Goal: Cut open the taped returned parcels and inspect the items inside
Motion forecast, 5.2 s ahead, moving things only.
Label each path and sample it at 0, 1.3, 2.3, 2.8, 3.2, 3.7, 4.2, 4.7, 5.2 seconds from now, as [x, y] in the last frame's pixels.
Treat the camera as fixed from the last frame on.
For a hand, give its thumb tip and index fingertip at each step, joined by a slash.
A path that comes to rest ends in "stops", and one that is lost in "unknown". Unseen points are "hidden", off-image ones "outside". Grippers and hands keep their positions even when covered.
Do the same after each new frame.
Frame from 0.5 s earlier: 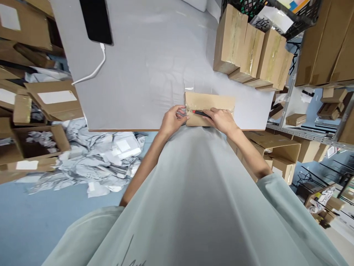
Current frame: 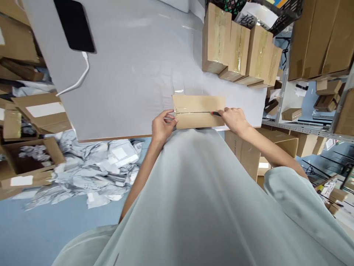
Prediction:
small taped cardboard box: [199, 112] [211, 111] [201, 114] [201, 113] [209, 107] [203, 102] stops
red and black utility knife: [217, 113] [207, 108] [230, 122] [228, 123] [234, 113] [239, 107] [192, 118] [187, 114] [185, 113]
left hand: [178, 120]/[175, 112] [193, 119]/[185, 117] [209, 126]/[214, 116] [207, 129]/[211, 124] [197, 121]/[194, 115] [176, 97]/[173, 90] [181, 96]/[176, 89] stops
right hand: [222, 115]/[219, 115] [192, 129]/[191, 117] [226, 121]/[224, 119] [226, 116]/[223, 120] [233, 109]/[227, 115] [228, 111]/[228, 105] [193, 124]/[191, 109] [191, 124]/[187, 109] [191, 126]/[187, 108]

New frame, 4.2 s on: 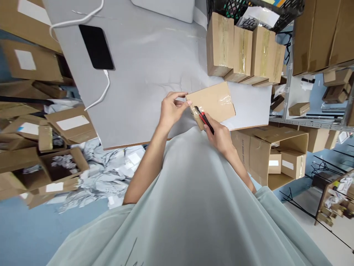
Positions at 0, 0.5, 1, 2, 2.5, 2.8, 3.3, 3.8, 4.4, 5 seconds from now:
small taped cardboard box: [211, 104] [212, 104] [213, 104] [213, 105] [212, 106] [211, 105] [207, 104] [215, 104] [208, 106] [205, 108]
red and black utility knife: [205, 120] [198, 117] [196, 117] [196, 118] [242, 108] [245, 100] [246, 99] [252, 101] [251, 111] [244, 106]
left hand: [193, 101]/[188, 95] [195, 101]/[189, 94] [195, 101]/[190, 94] [193, 99]/[191, 93] [193, 100]/[187, 93] [196, 110]/[184, 100] [197, 111]/[185, 103] [228, 89]/[225, 84] [222, 96]/[224, 89] [222, 96]/[225, 89]
right hand: [206, 125]/[202, 112] [204, 126]/[199, 112] [204, 127]/[199, 112] [208, 139]/[203, 123] [237, 124]/[236, 110] [235, 106]/[232, 104] [230, 108]/[225, 108] [234, 111]/[230, 102] [234, 119]/[232, 108] [231, 119]/[233, 103]

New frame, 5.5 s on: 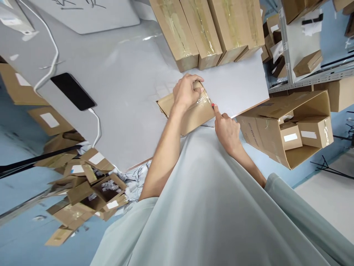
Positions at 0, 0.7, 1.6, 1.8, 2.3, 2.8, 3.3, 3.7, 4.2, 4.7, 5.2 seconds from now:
small taped cardboard box: [187, 109] [191, 103] [183, 104] [184, 106] [185, 108] [187, 110] [191, 108] [183, 117] [182, 118] [182, 116] [200, 110]
red and black utility knife: [213, 106] hidden hidden [220, 92] [227, 99] stops
left hand: [203, 88]/[202, 81] [183, 94]/[173, 84] [170, 123]/[167, 117] [169, 124]/[164, 116] [168, 120]/[163, 115] [162, 118]/[164, 115] [168, 122]/[167, 118] [161, 128]/[157, 124] [157, 139]/[146, 132] [147, 134]/[141, 128] [187, 131]/[179, 113]

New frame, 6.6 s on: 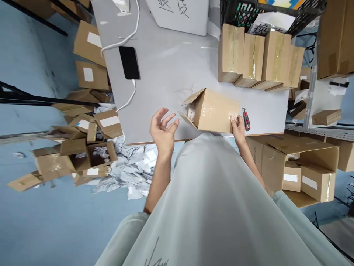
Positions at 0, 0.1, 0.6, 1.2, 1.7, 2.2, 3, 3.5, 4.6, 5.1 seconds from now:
small taped cardboard box: [213, 112] [212, 111] [210, 111] [198, 113] [198, 115] [189, 117] [184, 113] [208, 100] [205, 120] [205, 111]
left hand: [179, 120]/[164, 109] [178, 121]/[164, 108] [177, 123]/[168, 110] [172, 116]/[170, 106] [173, 119]/[174, 118] [173, 126]/[176, 122] unknown
right hand: [231, 117]/[231, 115] [231, 117]/[230, 114] [227, 117]/[227, 113] [213, 119]/[217, 113] [213, 122]/[216, 115] [202, 129]/[209, 114] [202, 110]/[207, 106] [226, 99]/[226, 102] unknown

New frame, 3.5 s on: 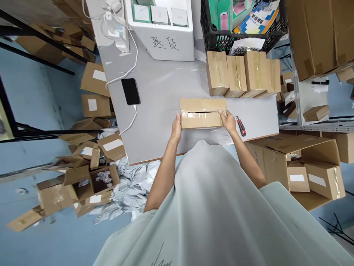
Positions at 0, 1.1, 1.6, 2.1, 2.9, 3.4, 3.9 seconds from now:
small taped cardboard box: [203, 113] [204, 129] [202, 123] [202, 121] [201, 122] [200, 119] [206, 125]
left hand: [179, 113]/[186, 115] [189, 143]/[186, 139] [188, 141]/[183, 133] [187, 130]/[186, 127] [187, 144]/[193, 142] [205, 143]/[201, 134] [200, 138]/[196, 129]

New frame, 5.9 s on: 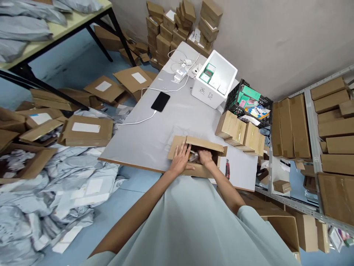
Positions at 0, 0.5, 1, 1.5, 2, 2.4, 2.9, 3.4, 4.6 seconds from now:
small taped cardboard box: [197, 157] [212, 165] [212, 165] [212, 165] [212, 165] [212, 165] [212, 165] [212, 165] hidden
green and yellow book: hidden [217, 150] [229, 144] [231, 145] [238, 145] [218, 147] [180, 146] [171, 149] [180, 144]
white foam wrapping sheet: [195, 157] [216, 172] [220, 162] [217, 163] [195, 144] [191, 148] [164, 164] [187, 161] [218, 153]
left hand: [195, 167]/[191, 145] [198, 155]/[190, 140] [218, 154]/[212, 148] [209, 151]/[205, 151] [184, 137]/[180, 134] [190, 145]/[188, 147] [168, 151]/[172, 147] [161, 149]/[166, 146] [212, 176]/[218, 144]
right hand: [197, 155]/[196, 153] [221, 162]/[222, 162] [239, 155]/[234, 152] [239, 147]/[235, 148] [248, 151]/[246, 155] [232, 148]/[229, 148] [199, 139]/[193, 136] [178, 156]/[173, 157] [227, 161]/[225, 164]

